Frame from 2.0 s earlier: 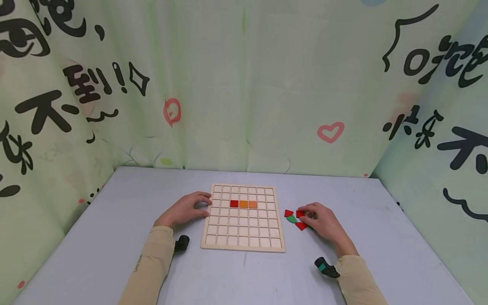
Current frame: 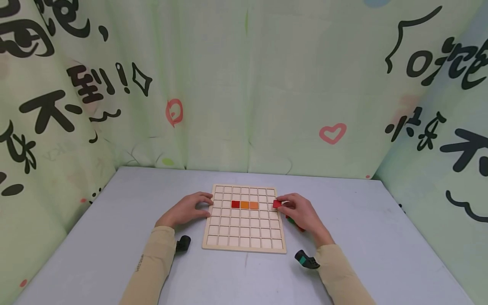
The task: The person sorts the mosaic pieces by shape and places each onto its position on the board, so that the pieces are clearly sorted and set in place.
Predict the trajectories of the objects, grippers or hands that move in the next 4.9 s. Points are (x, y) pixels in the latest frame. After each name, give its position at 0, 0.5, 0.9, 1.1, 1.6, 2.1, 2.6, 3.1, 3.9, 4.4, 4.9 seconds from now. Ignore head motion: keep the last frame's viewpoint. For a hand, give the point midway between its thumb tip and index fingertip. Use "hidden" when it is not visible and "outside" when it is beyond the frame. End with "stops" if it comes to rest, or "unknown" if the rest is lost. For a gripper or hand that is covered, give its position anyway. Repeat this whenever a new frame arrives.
red square tile: (277, 204) (267, 202) (264, 204) stops
right hand: (283, 203) (273, 202) (271, 202) (271, 203) (270, 204) (270, 204) (270, 204) (270, 204) (269, 204) (272, 202) (285, 203)

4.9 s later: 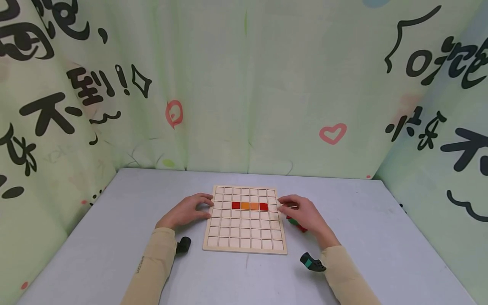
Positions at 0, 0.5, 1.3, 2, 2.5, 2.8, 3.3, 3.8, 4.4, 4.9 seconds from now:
green quarter-circle tile: (314, 226) (314, 226) (312, 225) (310, 221) (310, 221) (309, 219) (301, 211) (287, 206) (270, 201) (256, 203)
right hand: (285, 203) (309, 214) (315, 223) (316, 220) (315, 219) (315, 218) (306, 211) (292, 206) (275, 201) (262, 203)

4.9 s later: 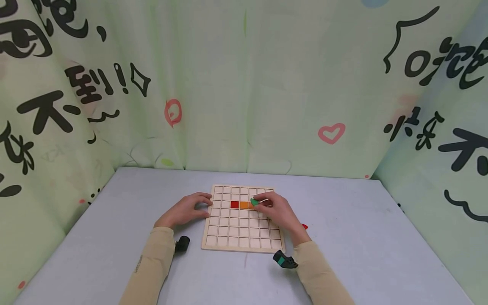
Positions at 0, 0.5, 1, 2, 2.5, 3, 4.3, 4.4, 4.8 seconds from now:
green quarter-circle tile: (255, 202) (240, 209) (235, 211) stops
right hand: (261, 202) (247, 208) (242, 211) stops

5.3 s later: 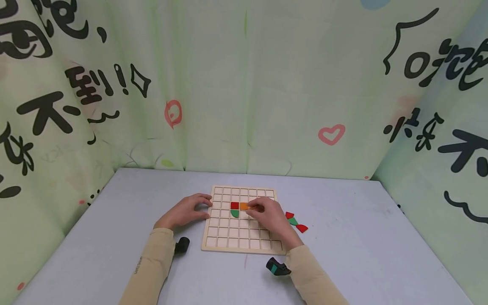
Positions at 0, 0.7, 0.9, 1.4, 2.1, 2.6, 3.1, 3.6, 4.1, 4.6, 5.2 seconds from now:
green quarter-circle tile: (293, 222) (293, 222) (293, 222) (293, 222) (292, 221) (294, 218) (295, 216) (296, 215) (297, 214) (297, 211) (275, 209)
right hand: (253, 208) (280, 206) (287, 205) (297, 209) (298, 216) (299, 216) (300, 215) (302, 213) (303, 212) (302, 210) (280, 209)

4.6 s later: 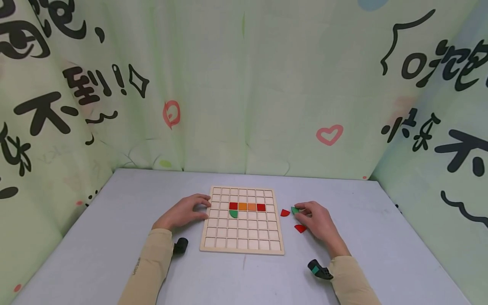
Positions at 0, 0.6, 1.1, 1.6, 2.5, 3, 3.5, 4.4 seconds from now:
green quarter-circle tile: (295, 211) (273, 209) (261, 209) (250, 209) (243, 213) stops
right hand: (300, 210) (279, 209) (266, 208) (255, 209) (249, 213) stops

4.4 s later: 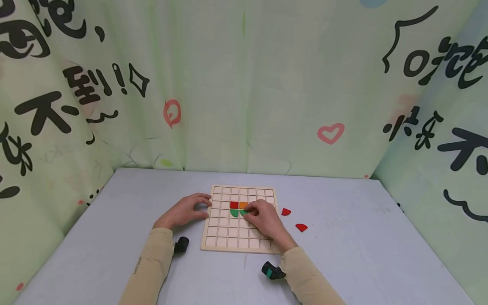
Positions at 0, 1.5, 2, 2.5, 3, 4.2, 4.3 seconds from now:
red quarter-circle tile: (301, 227) (301, 227) (300, 227) (299, 222) (295, 222) stops
right hand: (251, 212) (306, 218) (304, 226) (304, 221) (302, 220) stops

